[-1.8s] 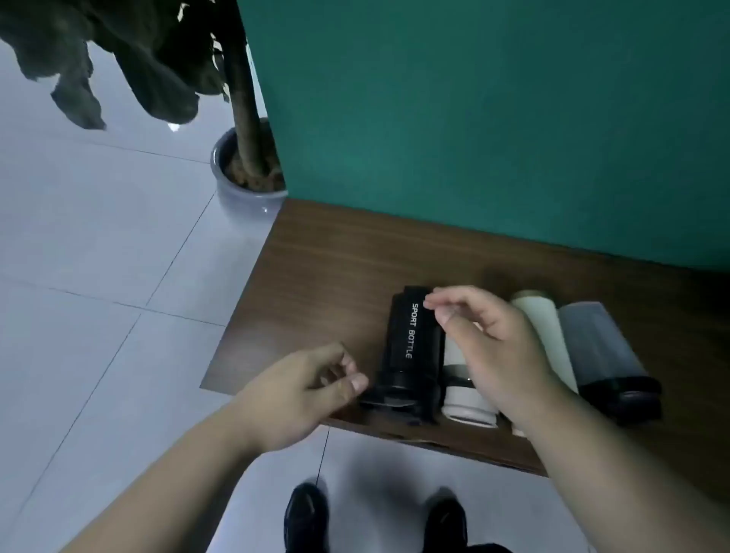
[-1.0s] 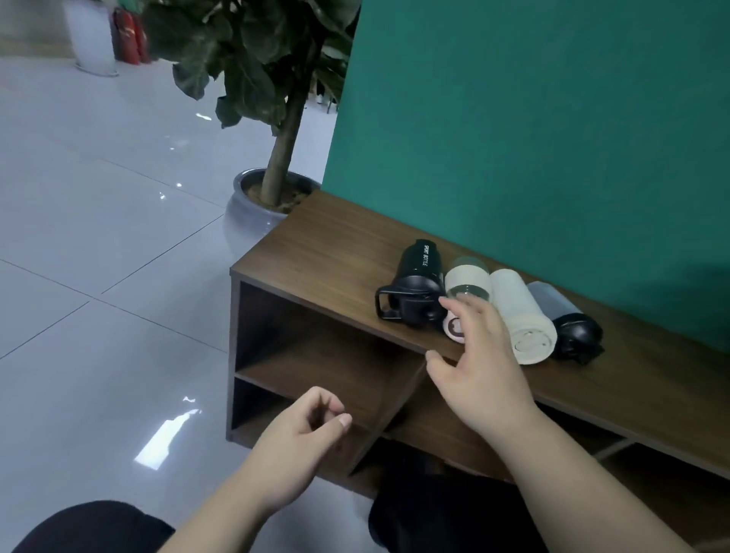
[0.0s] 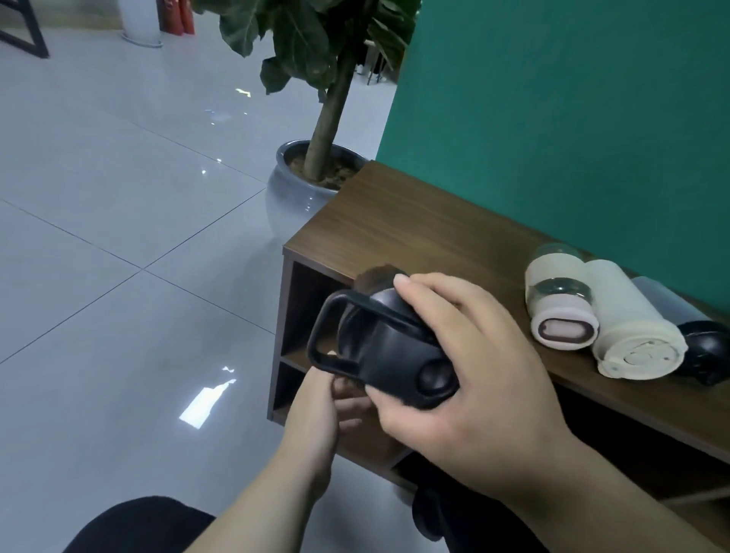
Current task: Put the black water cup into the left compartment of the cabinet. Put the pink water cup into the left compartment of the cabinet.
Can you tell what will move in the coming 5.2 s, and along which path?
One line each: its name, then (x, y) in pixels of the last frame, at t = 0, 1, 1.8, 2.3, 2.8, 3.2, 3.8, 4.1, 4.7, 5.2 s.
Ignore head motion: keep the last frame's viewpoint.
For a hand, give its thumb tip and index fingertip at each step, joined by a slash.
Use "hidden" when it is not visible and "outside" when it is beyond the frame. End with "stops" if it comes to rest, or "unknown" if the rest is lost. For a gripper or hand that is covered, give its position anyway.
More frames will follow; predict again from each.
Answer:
black sport bottle: (386, 337) (338, 345) (336, 339) stops
glass cup with pink lid: (560, 296) (560, 296) (560, 296) (560, 296) (560, 296) (560, 296) (571, 296) (553, 284) (471, 341) (408, 402)
left hand: (345, 364)/(365, 364) (306, 353)/(322, 359) (311, 378)/(316, 355) (308, 375)/(312, 354) (310, 376)/(311, 349) (299, 387)/(296, 359) (427, 399)/(438, 388) (398, 376)/(411, 379) (413, 381)/(390, 295) (382, 453)/(377, 396)
right hand: (378, 386)/(397, 280) (320, 379)/(345, 334) (314, 353)/(348, 325) (316, 351)/(352, 325) (314, 355)/(355, 326) (343, 395)/(368, 356) (546, 329)/(593, 299) (525, 304)/(561, 284) (524, 360)/(547, 310) (404, 426)/(443, 360)

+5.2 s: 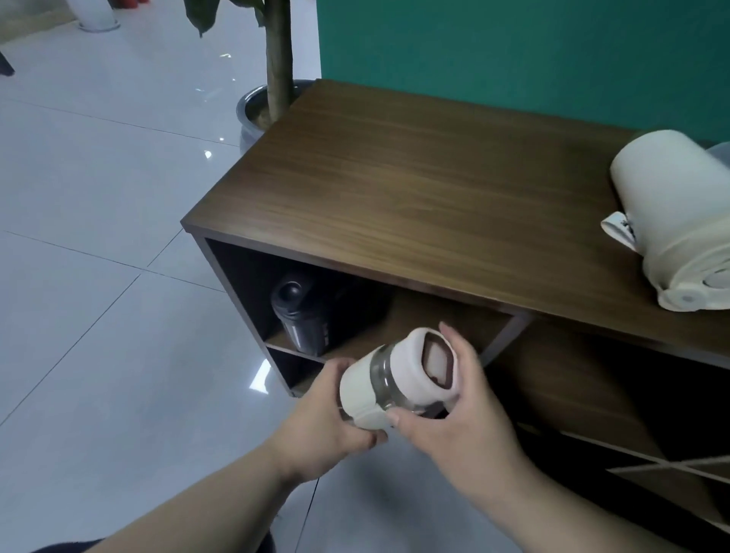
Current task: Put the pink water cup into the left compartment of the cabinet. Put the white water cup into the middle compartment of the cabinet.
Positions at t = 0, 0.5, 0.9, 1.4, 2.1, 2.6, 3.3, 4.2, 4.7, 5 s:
glass cup with pink lid: (397, 379) (395, 348) (403, 338) stops
white lidded tumbler: (679, 217) (679, 217) (679, 217) (679, 217) (679, 217) (679, 217) (672, 265) (564, 401) (553, 381) (549, 378)
left hand: (376, 441)/(362, 375) (405, 393)/(384, 351) (396, 388)/(386, 342) (394, 378)/(364, 314) (378, 396)/(370, 346) (445, 425)/(451, 391) (519, 390)/(544, 349) (575, 461)/(562, 425) (566, 422)/(547, 386) (543, 418)/(522, 368)
right hand: (379, 422)/(426, 324) (379, 366)/(397, 320) (387, 351)/(404, 307) (395, 344)/(411, 304) (453, 408)/(439, 327) (711, 359)/outside (723, 345)/outside (623, 490)/(626, 357) (571, 416)/(577, 359) (563, 405)/(578, 359)

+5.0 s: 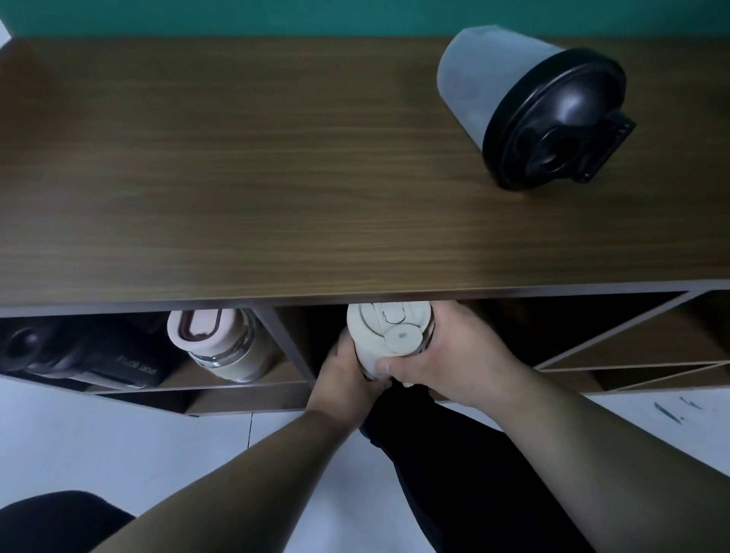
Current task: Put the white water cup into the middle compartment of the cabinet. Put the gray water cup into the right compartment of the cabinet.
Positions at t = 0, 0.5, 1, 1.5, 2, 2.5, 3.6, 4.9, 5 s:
gray shaker with black lid: (530, 106) (530, 106) (530, 106) (530, 106) (513, 86) (553, 216) (505, 349) (490, 334) (491, 335)
left hand: (397, 375)/(376, 328) (380, 372)/(358, 326) (381, 416)/(349, 335) (353, 441)/(363, 408) (332, 417)/(345, 406) (363, 436)/(380, 428) (499, 392)/(493, 342) (475, 374)/(460, 318) (482, 377)/(462, 322)
right hand: (376, 372)/(389, 315) (369, 357)/(384, 310) (420, 387)/(434, 283) (537, 364)/(527, 345) (483, 95)/(690, 41) (611, 269)/outside (502, 397)/(540, 292) (471, 379)/(493, 334) (470, 382)/(492, 337)

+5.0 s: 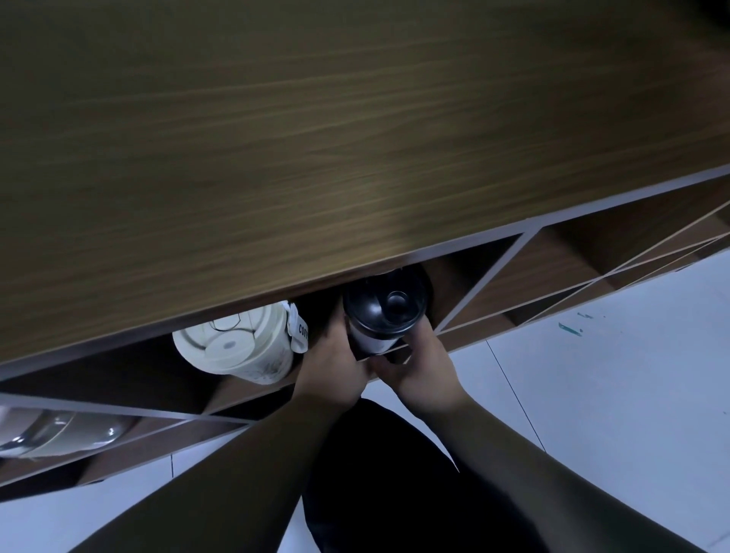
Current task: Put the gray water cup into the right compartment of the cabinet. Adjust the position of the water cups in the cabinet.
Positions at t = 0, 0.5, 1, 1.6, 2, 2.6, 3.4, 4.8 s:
glass cup with pink lid: (55, 431) (55, 431) (55, 431) (55, 431) (55, 431) (55, 431) (55, 431) (19, 406)
white lidded tumbler: (242, 342) (242, 342) (242, 342) (242, 342) (242, 342) (248, 336) (258, 328) (298, 319)
gray shaker with black lid: (384, 309) (387, 309) (384, 307) (384, 306) (400, 301) stops
left hand: (384, 356)/(355, 302) (396, 362)/(357, 308) (398, 352)/(369, 295) (393, 347)/(368, 305) (326, 454)/(320, 406) (251, 414)/(197, 320) (233, 373)/(209, 314) outside
right hand: (371, 366)/(387, 310) (378, 369)/(404, 302) (363, 345)/(411, 263) (361, 334)/(409, 267) (372, 389)/(418, 261) (189, 384)/(255, 296) (206, 379)/(214, 318) outside

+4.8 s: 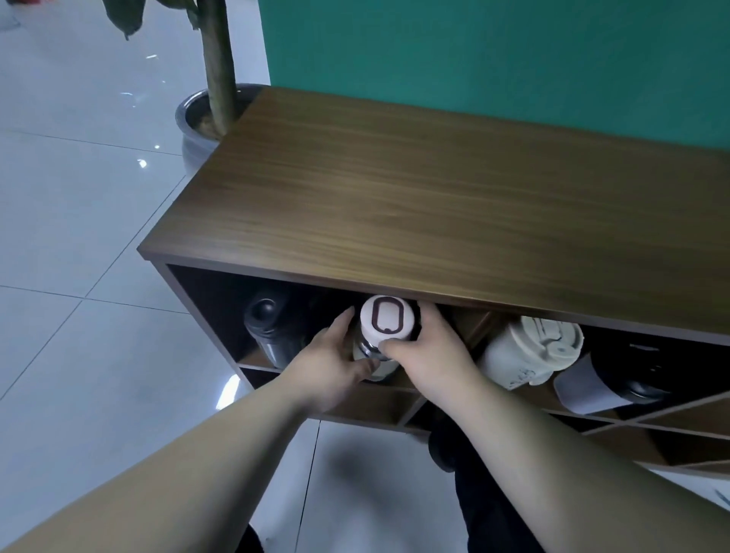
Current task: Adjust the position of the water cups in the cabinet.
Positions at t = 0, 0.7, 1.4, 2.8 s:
left hand: (382, 360)/(352, 303) (390, 350)/(371, 314) (265, 369)/(242, 323) (277, 337)/(254, 300)
right hand: (382, 348)/(389, 307) (376, 344)/(379, 313) (267, 360)/(311, 289) (261, 333)/(291, 282)

